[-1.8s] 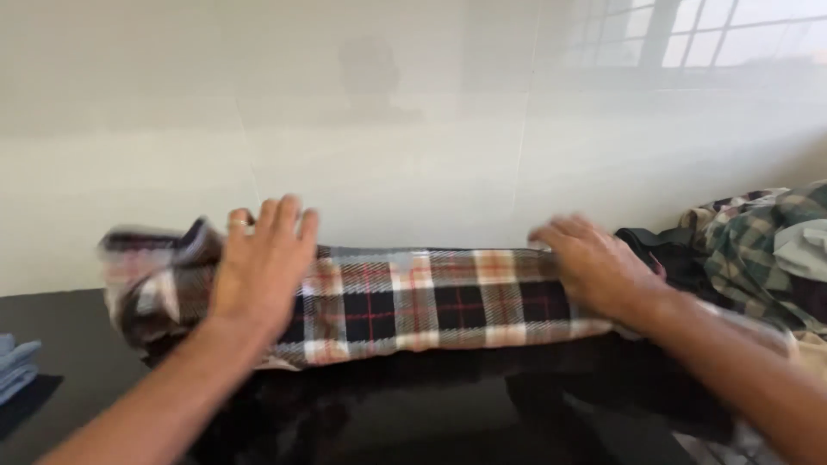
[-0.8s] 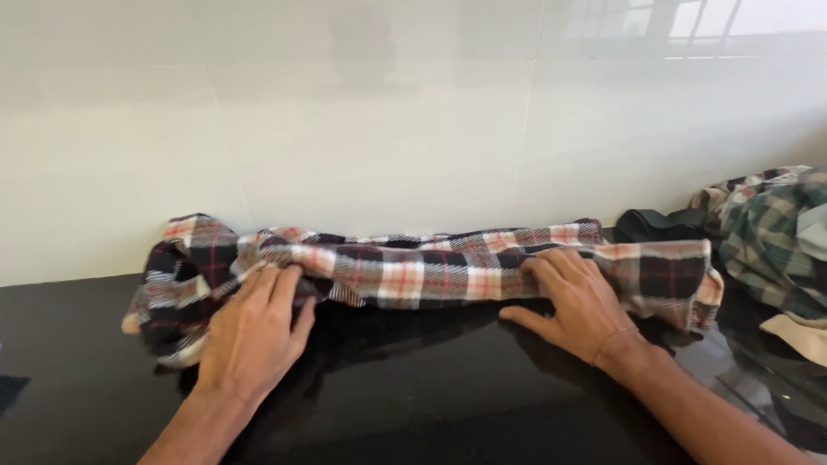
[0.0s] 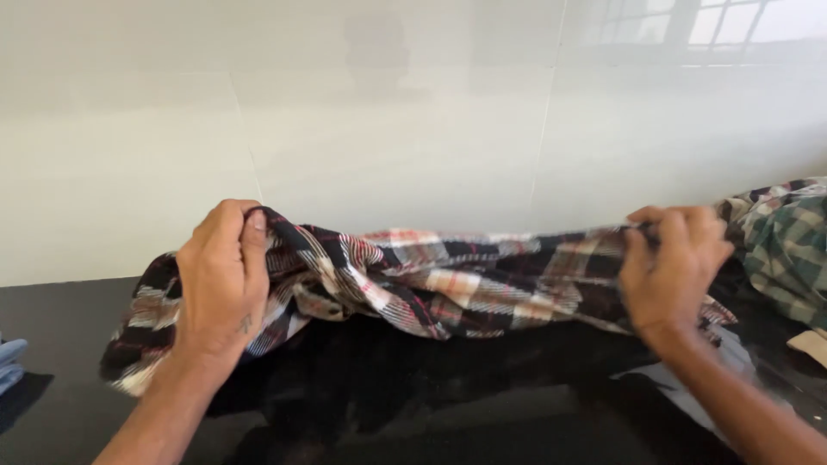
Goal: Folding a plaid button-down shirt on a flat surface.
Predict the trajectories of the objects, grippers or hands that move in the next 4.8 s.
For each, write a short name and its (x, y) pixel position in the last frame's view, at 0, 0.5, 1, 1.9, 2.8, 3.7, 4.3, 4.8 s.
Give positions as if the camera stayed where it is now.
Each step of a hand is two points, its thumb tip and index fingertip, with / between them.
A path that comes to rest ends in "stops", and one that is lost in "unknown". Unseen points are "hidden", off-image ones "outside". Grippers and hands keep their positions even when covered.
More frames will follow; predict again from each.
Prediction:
black, white and red plaid shirt: (426, 284) (415, 294) (411, 314) (400, 316) (408, 318) (420, 318) (427, 315) (415, 312)
left hand: (260, 214)/(257, 216) (391, 358)/(437, 337) (316, 356)/(340, 363) (399, 421)/(391, 411) (284, 364)/(331, 336) (368, 442)/(344, 432) (307, 442)/(292, 413) (344, 422)/(375, 357)
right hand: (630, 232)/(638, 222) (514, 312)/(522, 270) (537, 325)/(534, 294) (506, 354)/(462, 318) (503, 350)/(493, 311) (471, 345)/(488, 340) (472, 314)/(492, 323) (444, 326)/(481, 332)

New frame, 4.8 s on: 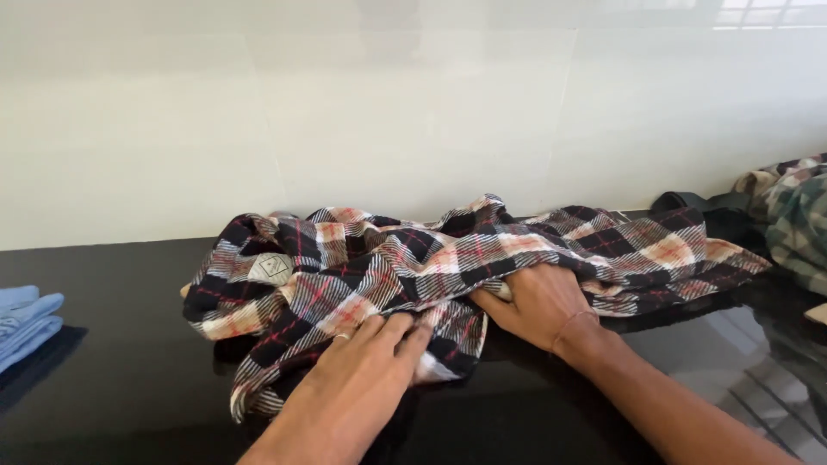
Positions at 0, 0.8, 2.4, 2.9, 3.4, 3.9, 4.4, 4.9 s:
black, white and red plaid shirt: (446, 278) (456, 278) (456, 314) (442, 337) (449, 344) (433, 362) (446, 369) (452, 359)
left hand: (378, 382)/(407, 321) (386, 313)/(399, 296) outside/(360, 387) (372, 344)/(345, 317) (344, 431)/(293, 361) (421, 385)/(369, 328) (429, 421)/(372, 340) (361, 435)/(362, 380)
right hand: (475, 293)/(511, 300) (446, 337)/(453, 327) unknown

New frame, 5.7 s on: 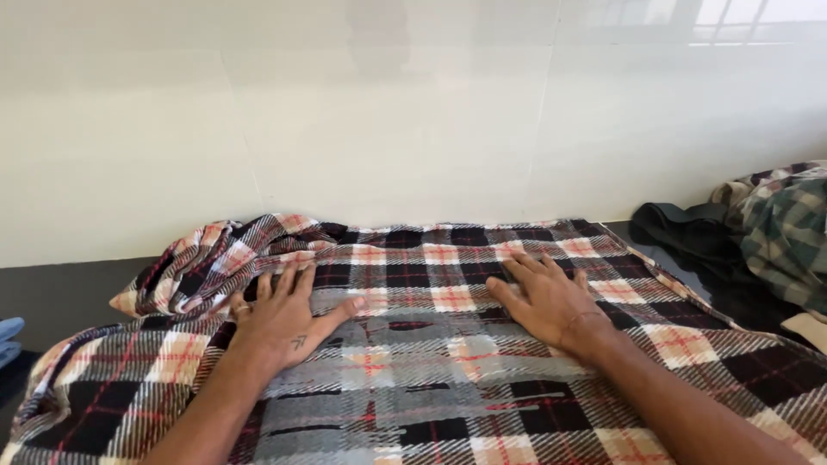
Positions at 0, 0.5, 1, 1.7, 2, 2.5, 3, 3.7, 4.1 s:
black, white and red plaid shirt: (420, 355) (425, 357) (422, 353) (432, 353) (421, 364) (408, 365) (411, 382) (414, 381) (419, 377)
left hand: (359, 303)/(308, 261) (317, 307)/(286, 295) (346, 304)/(314, 274) (344, 290)/(324, 267) (340, 290)/(318, 263) outside (598, 414)/(579, 406) (645, 423)/(621, 396) outside
right hand: (493, 288)/(512, 258) (525, 287)/(533, 286) (507, 275)/(525, 274) (514, 290)/(530, 276) (575, 364)/(574, 307) (594, 370)/(580, 312) (657, 415)/(617, 350) (787, 327)/(758, 284) (751, 293)/(730, 327)

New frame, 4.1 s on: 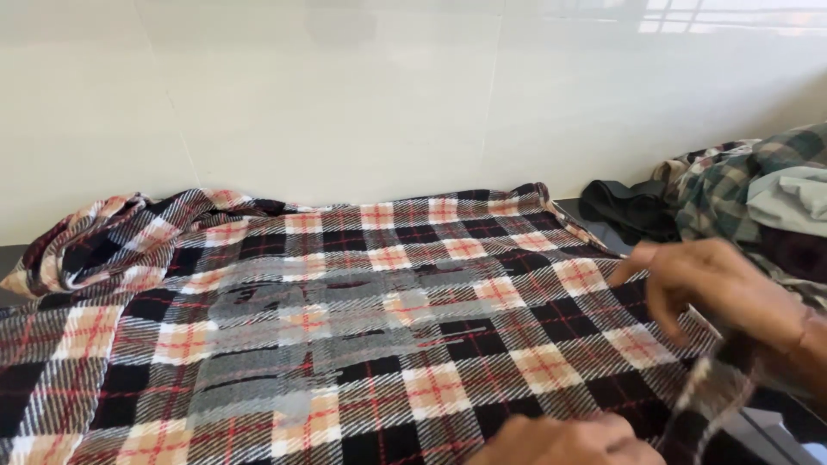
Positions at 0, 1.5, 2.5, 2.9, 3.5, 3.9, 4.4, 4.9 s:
black, white and red plaid shirt: (349, 336) (379, 319) (378, 322) (373, 310) (375, 313) (369, 327) (368, 341) (372, 337)
left hand: outside (743, 426)/(672, 389) (307, 252)/(292, 225) (302, 237)/(262, 215) (333, 266)/(306, 235) (271, 273)/(244, 245) (347, 289)/(310, 256) (327, 281)/(280, 242)
right hand: (646, 248)/(633, 281) (538, 235)/(562, 222) (508, 232)/(514, 218) (497, 226)/(514, 202) (433, 246)/(447, 219) (463, 256)/(470, 227) (433, 256)/(447, 248) (424, 274)/(439, 238)

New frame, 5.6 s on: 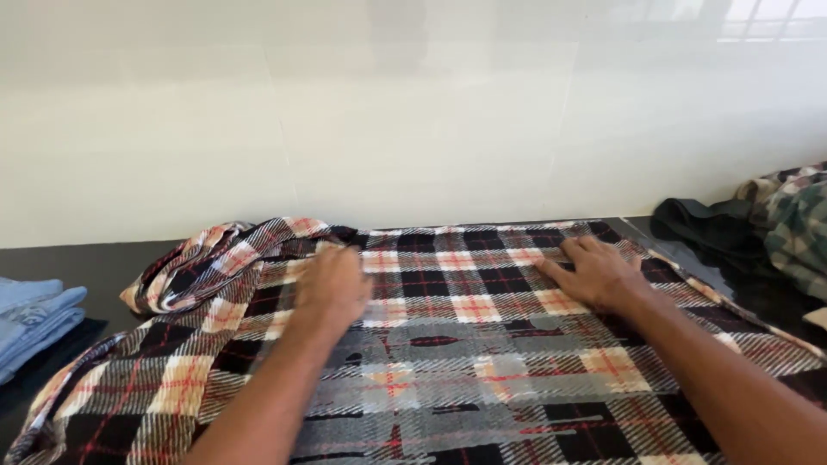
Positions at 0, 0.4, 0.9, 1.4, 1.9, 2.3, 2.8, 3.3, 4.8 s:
black, white and red plaid shirt: (426, 354) (422, 333) (434, 329) (416, 328) (422, 331) (426, 326) (419, 325) (435, 339) (440, 341)
left hand: (371, 285)/(352, 276) (361, 252)/(341, 227) (297, 223)/(248, 216) (304, 256)/(272, 180) (294, 268)/(311, 264) (275, 228)/(273, 209) (273, 180)/(255, 190) (272, 254)/(257, 242) (205, 335)/(242, 269)
right hand: (539, 259)/(564, 242) (570, 239)/(593, 220) (600, 240)/(608, 254) (570, 241)/(555, 216) (582, 236)/(579, 211) (608, 226)/(608, 207) (614, 207)/(620, 197) (642, 243)/(644, 233) (684, 309)/(679, 301)

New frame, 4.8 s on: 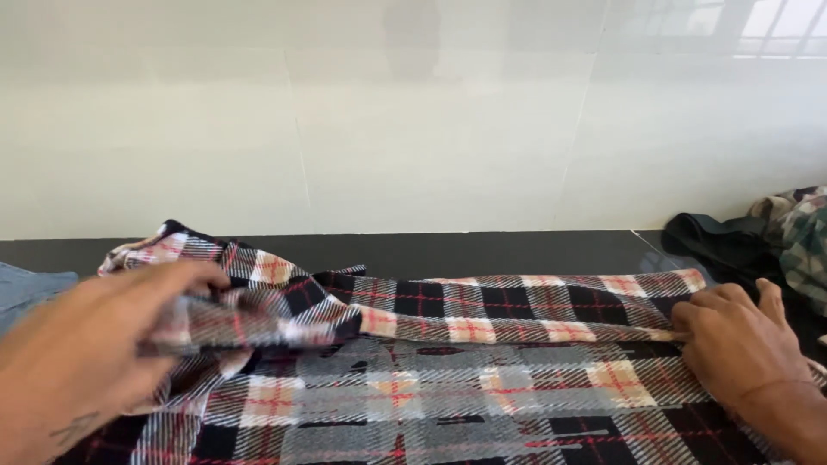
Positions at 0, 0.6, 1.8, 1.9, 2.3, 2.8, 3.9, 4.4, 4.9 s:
black, white and red plaid shirt: (426, 372) (424, 382) (408, 373) (410, 369) (411, 378) (404, 385) (406, 377) (409, 387) (420, 382)
left hand: (170, 360)/(218, 288) (212, 304)/(242, 271) (210, 380)/(262, 314) (198, 375)/(250, 325) (181, 357)/(220, 316) (187, 379)/(250, 320) (234, 374)/(288, 361) (309, 424)/(298, 388) (249, 451)/(254, 441)
right hand: (695, 346)/(689, 335) (633, 339)/(618, 315) (377, 435)/outside (404, 396)/(420, 444) (414, 415)/(438, 382) (463, 415)/(449, 418) (633, 393)/(595, 393) (603, 329)/(601, 337) (676, 338)/(649, 323)

